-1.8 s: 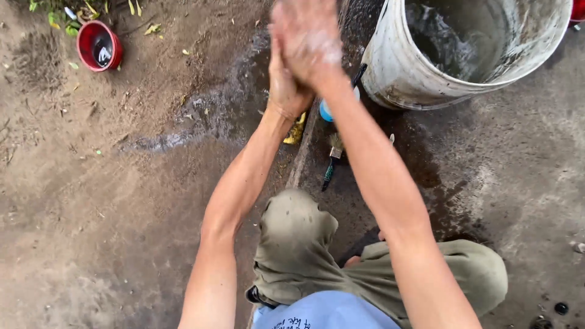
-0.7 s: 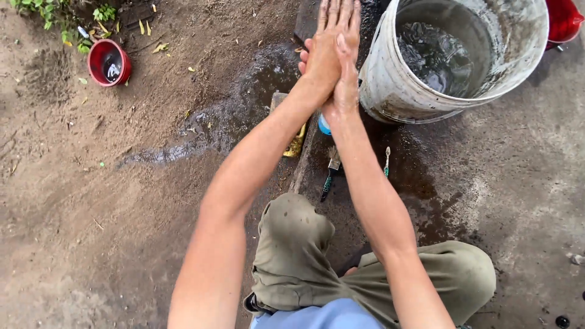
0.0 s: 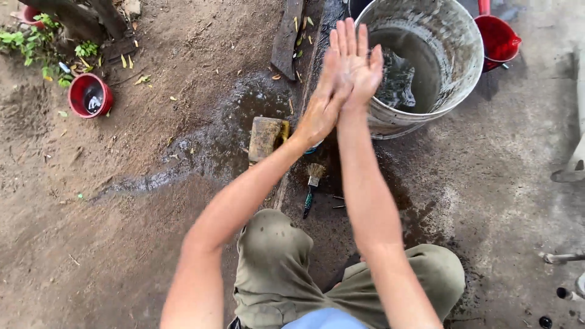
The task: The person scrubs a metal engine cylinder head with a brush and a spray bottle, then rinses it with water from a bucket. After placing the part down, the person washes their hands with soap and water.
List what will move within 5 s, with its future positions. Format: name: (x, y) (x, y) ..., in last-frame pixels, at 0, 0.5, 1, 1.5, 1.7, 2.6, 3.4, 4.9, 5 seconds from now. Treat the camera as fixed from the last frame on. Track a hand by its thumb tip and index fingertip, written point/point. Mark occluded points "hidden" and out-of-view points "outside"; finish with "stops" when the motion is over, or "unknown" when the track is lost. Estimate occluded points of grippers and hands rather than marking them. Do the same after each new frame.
left hand: (346, 82)/(342, 56) (336, 36)/(333, 46) (341, 60)/(340, 47) (315, 29)/(321, 41) (316, 28)/(321, 26) (285, 36)/(313, 8) (252, 29)/outside (297, 42)/(324, 29) (300, 37)/(319, 34)
right hand: (378, 41)/(362, 22) (353, 33)/(342, 14) (303, 53)/(313, 24) (318, 83)/(313, 53) (314, 83)/(314, 66) (294, 95)/(293, 87) (284, 97)/(285, 87) (292, 64)/(290, 66) (282, 91)/(282, 87)

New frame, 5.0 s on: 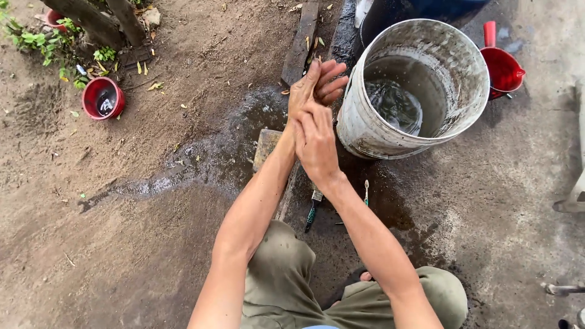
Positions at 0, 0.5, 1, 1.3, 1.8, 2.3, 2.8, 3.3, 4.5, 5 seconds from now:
left hand: (316, 65)/(334, 63) (331, 94)/(344, 65) (320, 119)/(345, 95) (323, 115)/(356, 98) (354, 108)/(367, 80) (348, 118)/(355, 93) (371, 105)/(363, 89) (368, 84)/(361, 74) (360, 85)/(360, 93) (405, 60)/(405, 66)
right hand: (297, 114)/(297, 111) (327, 89)/(327, 85) (317, 112)/(322, 94) (343, 78)/(359, 65) (371, 56)/(340, 78) (350, 91)/(338, 107) (406, 86)/(368, 51) (404, 64)/(386, 48) (357, 92)/(359, 66) (446, 80)/(447, 67)

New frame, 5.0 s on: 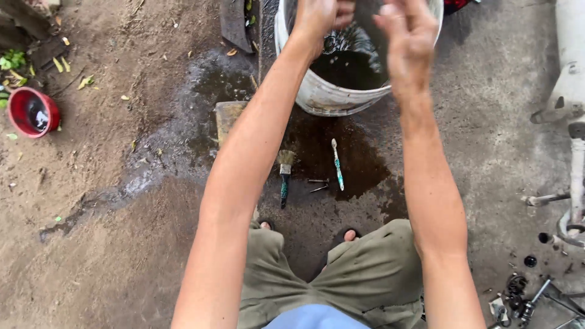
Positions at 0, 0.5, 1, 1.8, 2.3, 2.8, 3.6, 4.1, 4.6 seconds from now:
left hand: outside outside/(351, 5) outside (339, 85)/(343, 84) outside outside outside outside outside
right hand: (385, 7)/outside outside outside outside outside outside outside outside outside

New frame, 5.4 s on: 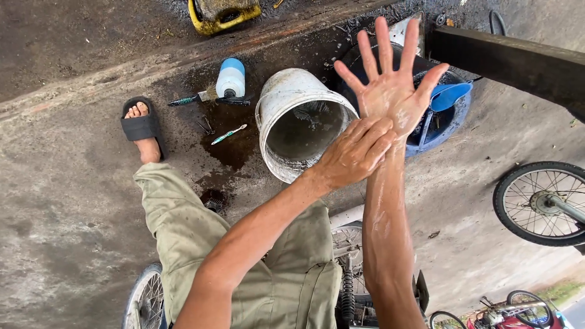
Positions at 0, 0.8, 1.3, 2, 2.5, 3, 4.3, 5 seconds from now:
left hand: (394, 136)/(398, 124) (405, 126)/(408, 116) (402, 126)/(406, 119) (377, 140)/(379, 125) (381, 125)/(386, 111) (354, 142)/(358, 132) (253, 19)/outside (252, 5)/outside
right hand: (448, 67)/(417, 20) (422, 71)/(399, 29) (431, 70)/(411, 27) (486, 89)/(476, 25) (489, 113)/(480, 34) (427, 95)/(409, 47) (312, 84)/(307, 86) (310, 97)/(309, 89)

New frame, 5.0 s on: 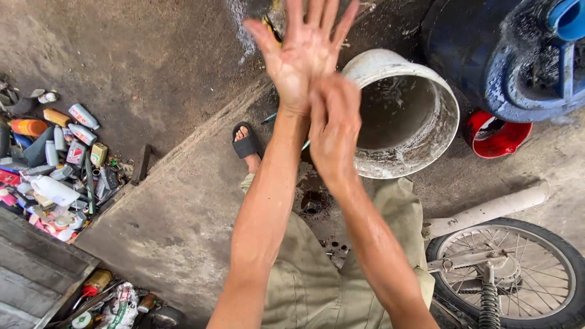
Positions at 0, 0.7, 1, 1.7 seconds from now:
left hand: (245, 20)/outside (280, 27)/outside (360, 54)/(352, 32) (317, 83)/(315, 73)
right hand: (319, 84)/(319, 76) (348, 68)/(312, 65) (329, 116)/(319, 114) (321, 162)/(283, 158)

